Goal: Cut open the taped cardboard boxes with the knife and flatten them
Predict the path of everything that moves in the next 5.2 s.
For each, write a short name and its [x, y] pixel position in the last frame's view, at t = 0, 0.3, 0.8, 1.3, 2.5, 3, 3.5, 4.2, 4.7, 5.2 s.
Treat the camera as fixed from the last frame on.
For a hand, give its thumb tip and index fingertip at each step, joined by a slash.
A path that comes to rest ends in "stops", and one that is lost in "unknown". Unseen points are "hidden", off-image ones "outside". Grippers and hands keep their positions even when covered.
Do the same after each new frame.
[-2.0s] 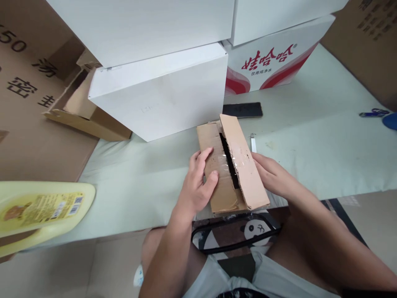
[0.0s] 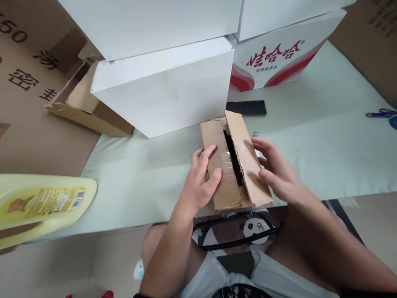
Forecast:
small brown cardboard box: [234, 162] [234, 162] [240, 164] [245, 168] [246, 169] [247, 169] [246, 168] [246, 168] [235, 168] [240, 168]
left hand: [219, 167]/[215, 146] [220, 168]/[216, 147] [228, 171]/[225, 149] [236, 177]/[233, 153] [236, 176]/[233, 152] [237, 178]/[236, 153] [236, 178]/[235, 152] [232, 171]/[231, 152] [216, 171]/[231, 156] [230, 184]/[232, 167]
right hand: [251, 168]/[245, 141] [244, 174]/[235, 156] [251, 172]/[240, 154] [240, 171]/[232, 154] [242, 172]/[233, 150] [242, 175]/[234, 151] [241, 175]/[234, 151] [248, 172]/[245, 176] [251, 197]/[229, 183] [273, 206]/[252, 190]

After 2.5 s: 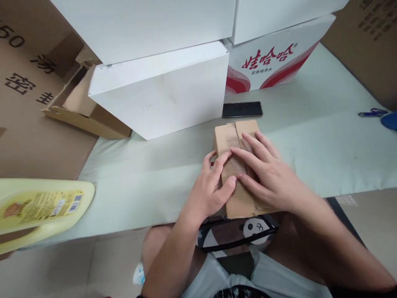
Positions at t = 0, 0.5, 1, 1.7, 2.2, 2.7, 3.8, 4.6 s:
small brown cardboard box: [243, 169] [244, 169] [243, 168] [243, 168] [232, 168] [237, 168] [216, 149] [214, 150]
left hand: [233, 177]/[230, 153] [234, 179]/[233, 153] [234, 178]/[233, 153] [229, 171]/[229, 152] [214, 171]/[229, 157] [228, 184]/[230, 167] [189, 162]/[180, 159] [208, 186]/[196, 184]
right hand: [239, 172]/[231, 150] [239, 175]/[231, 151] [239, 175]/[231, 151] [245, 172]/[243, 176] [248, 197]/[227, 183] [269, 205]/[249, 190] [249, 164]/[259, 152] [263, 144]/[264, 136]

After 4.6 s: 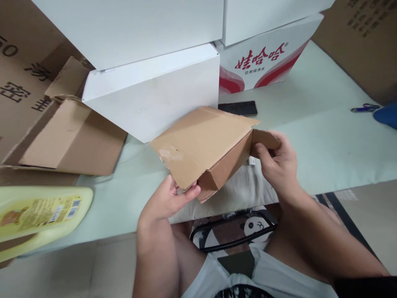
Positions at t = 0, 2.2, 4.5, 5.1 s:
small brown cardboard box: [208, 151] [216, 190] [316, 60] [316, 60]
small brown taped cardboard box: [69, 138] [69, 138] outside [101, 203]
right hand: [256, 143]/[258, 135] [243, 162]/[245, 166] [37, 164]/[23, 170] [128, 227]/[154, 215]

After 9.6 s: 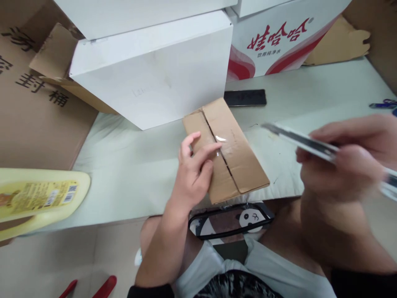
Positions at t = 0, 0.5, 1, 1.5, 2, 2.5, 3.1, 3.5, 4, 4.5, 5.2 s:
small brown taped cardboard box: [226, 151] [225, 162] [224, 173] [229, 172] stops
white utility knife: [329, 152] [240, 145] hidden hidden hidden hidden hidden [258, 133] [260, 133] [263, 133] [273, 134]
right hand: [325, 130]/[311, 128] [246, 142]/[236, 132] [243, 140]/[237, 125] [255, 136]/[258, 133] [262, 134]/[264, 128] [261, 133]/[260, 125] [251, 142]/[245, 142] [258, 133]/[252, 132] [261, 135]/[258, 135] [253, 131]/[246, 136] [250, 133]/[244, 130]

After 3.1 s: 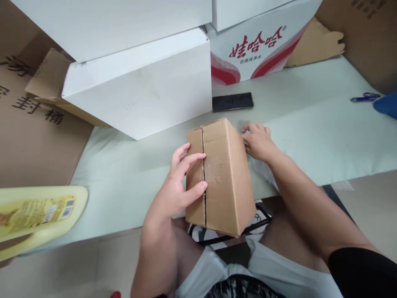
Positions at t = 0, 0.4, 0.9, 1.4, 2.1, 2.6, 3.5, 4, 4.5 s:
left hand: [207, 183]/[206, 158] [207, 183]/[205, 158] [207, 182]/[205, 158] [207, 182]/[206, 158] [209, 182]/[207, 158] [210, 182]/[208, 158] [207, 182]/[209, 158] [206, 184]/[208, 163] [203, 185]/[196, 174]
right hand: [243, 144]/[237, 144] [247, 134]/[243, 134] [251, 136]/[249, 136] [242, 134]/[236, 139] [237, 136]/[232, 133] [233, 140]/[228, 121] [222, 163]/[206, 151] [222, 165]/[204, 159] [218, 166]/[202, 159]

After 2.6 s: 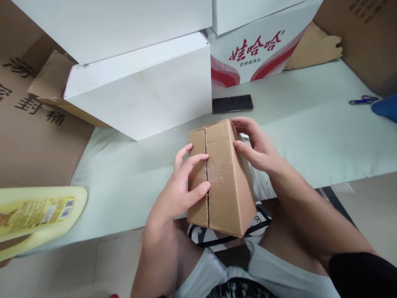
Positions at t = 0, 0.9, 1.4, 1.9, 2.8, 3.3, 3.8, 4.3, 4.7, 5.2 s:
small brown taped cardboard box: [221, 177] [222, 179] [221, 179] [221, 179] [222, 177] [220, 171] [208, 162] [226, 163] stops
white utility knife: [246, 138] [246, 138] [246, 138] [246, 138] [293, 95] [327, 159] [302, 175] [274, 177] [270, 171] [272, 174]
left hand: [210, 183]/[208, 159] [207, 183]/[209, 159] [206, 185]/[208, 164] [203, 186]/[195, 175] [207, 182]/[208, 165] [199, 173]/[197, 151] [194, 171]/[188, 157] [228, 184]/[217, 155] [230, 184]/[221, 154] [230, 183]/[220, 154]
right hand: [232, 141]/[227, 123] [221, 165]/[206, 152] [221, 166]/[204, 160] [218, 168]/[201, 161] [267, 122]/[274, 120] [268, 140]/[260, 145] [237, 164]/[237, 160] [234, 165]/[230, 160] [238, 163]/[239, 160] [242, 166]/[243, 163]

